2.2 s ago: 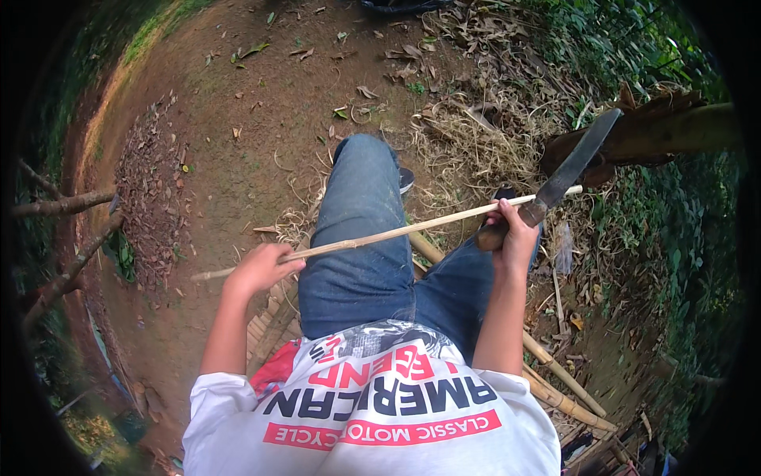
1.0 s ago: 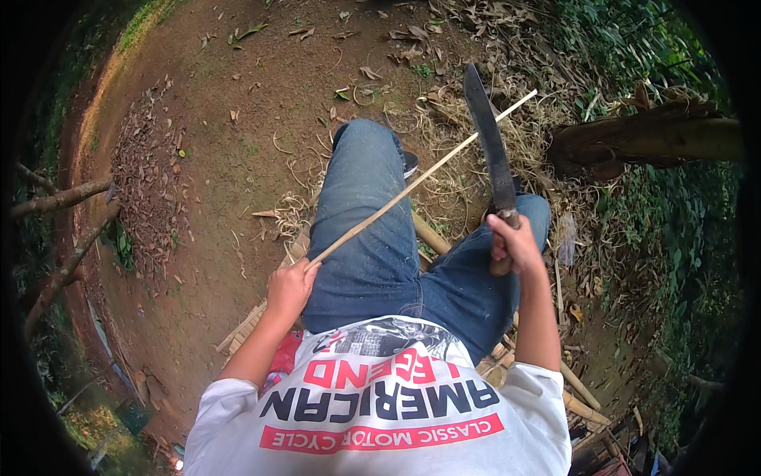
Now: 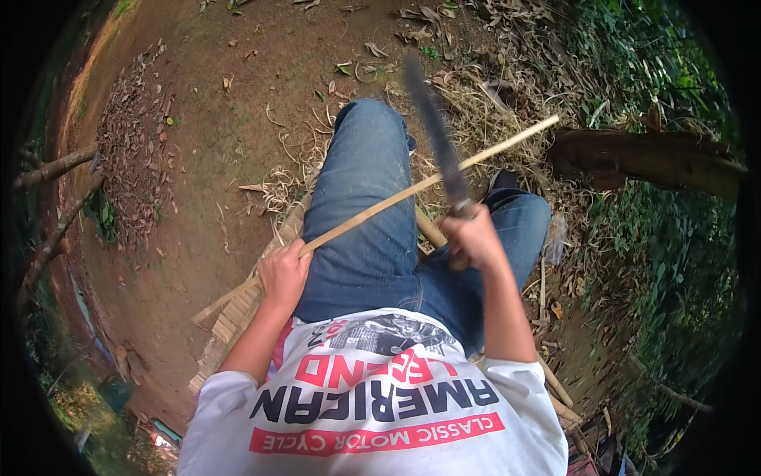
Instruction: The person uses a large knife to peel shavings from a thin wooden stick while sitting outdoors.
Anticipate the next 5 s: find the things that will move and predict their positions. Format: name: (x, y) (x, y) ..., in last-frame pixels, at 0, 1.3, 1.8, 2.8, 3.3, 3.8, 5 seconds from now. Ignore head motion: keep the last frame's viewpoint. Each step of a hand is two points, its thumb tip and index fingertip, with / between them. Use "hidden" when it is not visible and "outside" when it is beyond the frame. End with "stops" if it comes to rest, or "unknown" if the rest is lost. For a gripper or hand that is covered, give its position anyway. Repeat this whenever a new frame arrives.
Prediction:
large knife with wooden handle: (445, 157) (453, 147) (443, 168) (419, 171) (422, 163) (408, 174) (380, 206)
thin wooden stick: (398, 198) (398, 185) (397, 185) (394, 184) (394, 180) (388, 185) (380, 182)
right hand: (438, 217)/(450, 221) (441, 218)/(453, 221) (440, 235)/(454, 237) (443, 238)/(446, 229) (430, 241)/(432, 233) (427, 256)/(426, 248) (427, 276)/(423, 266)

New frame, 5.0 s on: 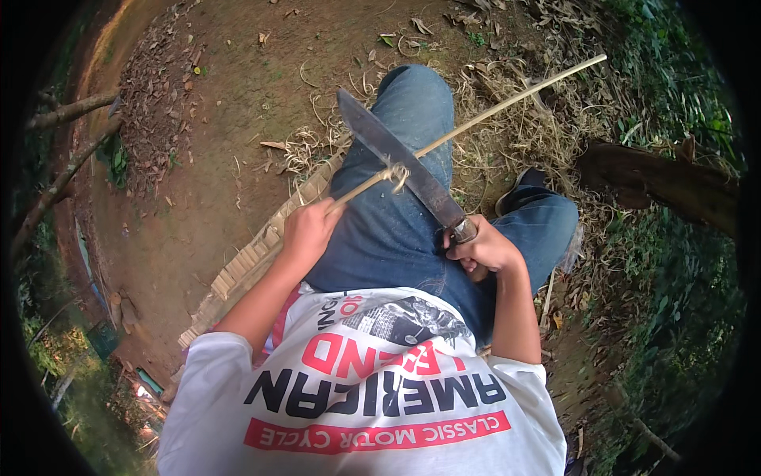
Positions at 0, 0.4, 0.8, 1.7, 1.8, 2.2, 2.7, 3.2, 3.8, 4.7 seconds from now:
large knife with wooden handle: (416, 177) (430, 164) (421, 175) (419, 172) (413, 176) (548, 99) (587, 106) (628, 113) (625, 158) (541, 116)
thin wooden stick: (420, 154) (413, 156) (419, 152) (421, 151) (417, 151) (471, 111) (484, 152) (479, 75) (473, 95) (421, 151)
left hand: (341, 207)/(334, 211) (345, 204)/(337, 209) (342, 207)/(334, 211) (343, 208)/(333, 214) (342, 206)/(331, 214) (368, 191)/(352, 204) (396, 213)/(373, 221) (372, 170)/(360, 189) (372, 159)/(365, 170) (367, 171)/(344, 180)
right hand: (452, 259)/(451, 247) (450, 252)/(454, 241) (459, 256)/(458, 245) (454, 255)/(449, 244) (454, 255)/(451, 245) (459, 199)/(470, 201) (465, 203)/(477, 215) (551, 190)/(569, 171) (550, 217)/(557, 220) (528, 169)/(535, 167)

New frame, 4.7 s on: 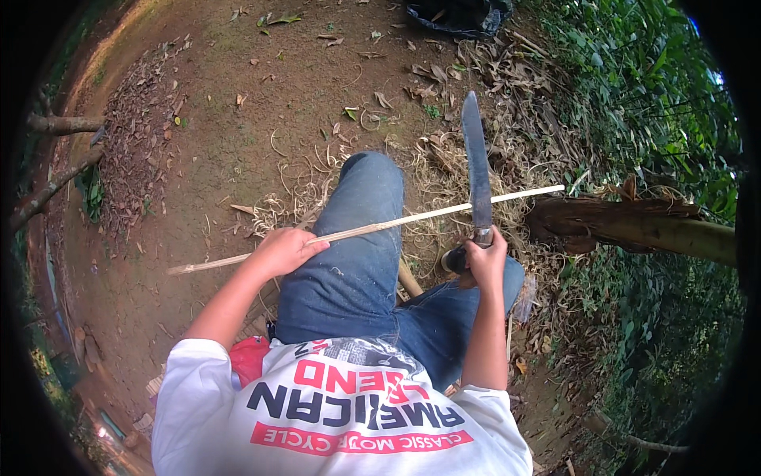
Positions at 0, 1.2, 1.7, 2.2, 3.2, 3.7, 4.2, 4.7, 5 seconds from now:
large knife with wooden handle: (479, 188) (521, 181) (485, 184) (478, 183) (459, 183) (429, 192) (424, 197) (414, 203) (432, 205)
thin wooden stick: (373, 227) (388, 216) (384, 216) (386, 215) (385, 210) stops
right hand: (468, 236)/(475, 233) (500, 232)/(502, 223) (490, 234)/(493, 227) (483, 236)/(483, 231) (463, 241)/(464, 236) (449, 250)/(451, 242) (419, 261)/(423, 251) (437, 263)/(437, 249) (434, 272)/(440, 263)

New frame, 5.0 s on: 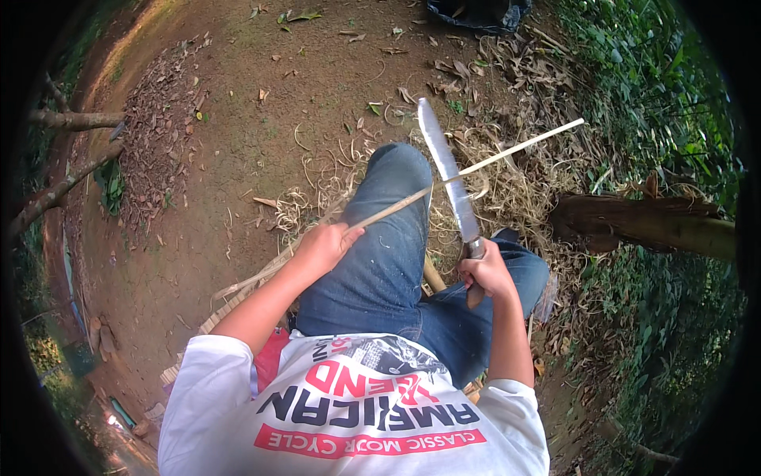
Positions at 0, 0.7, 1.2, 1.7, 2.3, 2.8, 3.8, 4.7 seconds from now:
large knife with wooden handle: (458, 196) (483, 186) (482, 188) (464, 186) (454, 190) (459, 192) (440, 205) (419, 204)
right hand: (459, 264)/(465, 255) (459, 244)/(468, 240) (454, 249)/(460, 244) (448, 247)/(453, 242) (450, 258)/(451, 243) (443, 262)/(448, 254) (456, 263)/(459, 253) (435, 265)/(436, 252)

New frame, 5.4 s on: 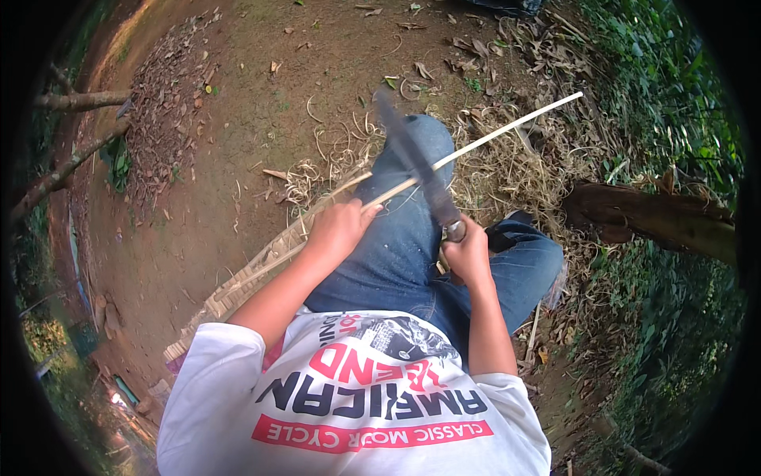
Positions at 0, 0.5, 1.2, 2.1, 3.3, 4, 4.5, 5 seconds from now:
large knife with wooden handle: (428, 178) (513, 171) (533, 158) (533, 166) (451, 170) (392, 182) (522, 146) (445, 156)
thin wooden stick: (413, 182) (421, 182) (416, 201) (427, 201) (427, 189) (430, 176) (436, 171) (428, 174)
left hand: (377, 209)/(356, 217) (371, 207)/(344, 221) outside outside (340, 231)/(319, 241) (343, 229)/(328, 233) stops
right hand: (449, 239)/(452, 220) (485, 221)/(493, 223) (479, 180)/(483, 184) (484, 186)/(487, 192) (454, 235)/(476, 227) (414, 228)/(442, 234) (516, 195)/(524, 214) (469, 197)/(490, 207)

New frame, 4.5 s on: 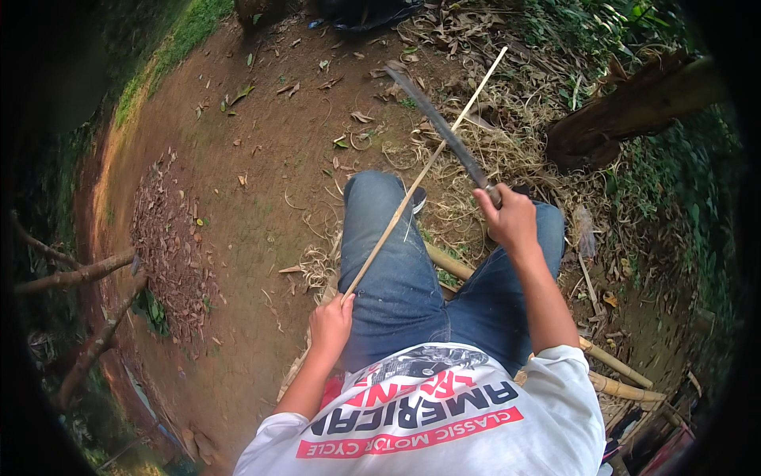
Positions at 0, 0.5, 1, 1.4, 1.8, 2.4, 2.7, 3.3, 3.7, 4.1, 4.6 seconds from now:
large knife with wooden handle: (455, 145) (398, 194) (531, 122) (383, 217) (516, 137) (383, 205) (405, 202) (416, 170) (456, 132) (390, 188) (445, 128)
thin wooden stick: (402, 209) (397, 216) (403, 209) (394, 241) (400, 231) (396, 217) (400, 221) (413, 204) (415, 207) (403, 210) (418, 197)
right hand: (473, 193)/(494, 202) (436, 218)/(464, 214) (544, 163)/(548, 176) (417, 241)/(446, 241) (530, 171)/(538, 181) (427, 226)/(457, 221) (452, 218)/(485, 208) (450, 200)/(475, 198) (486, 159)/(509, 171) (428, 204)/(460, 197) (477, 169)/(495, 174)

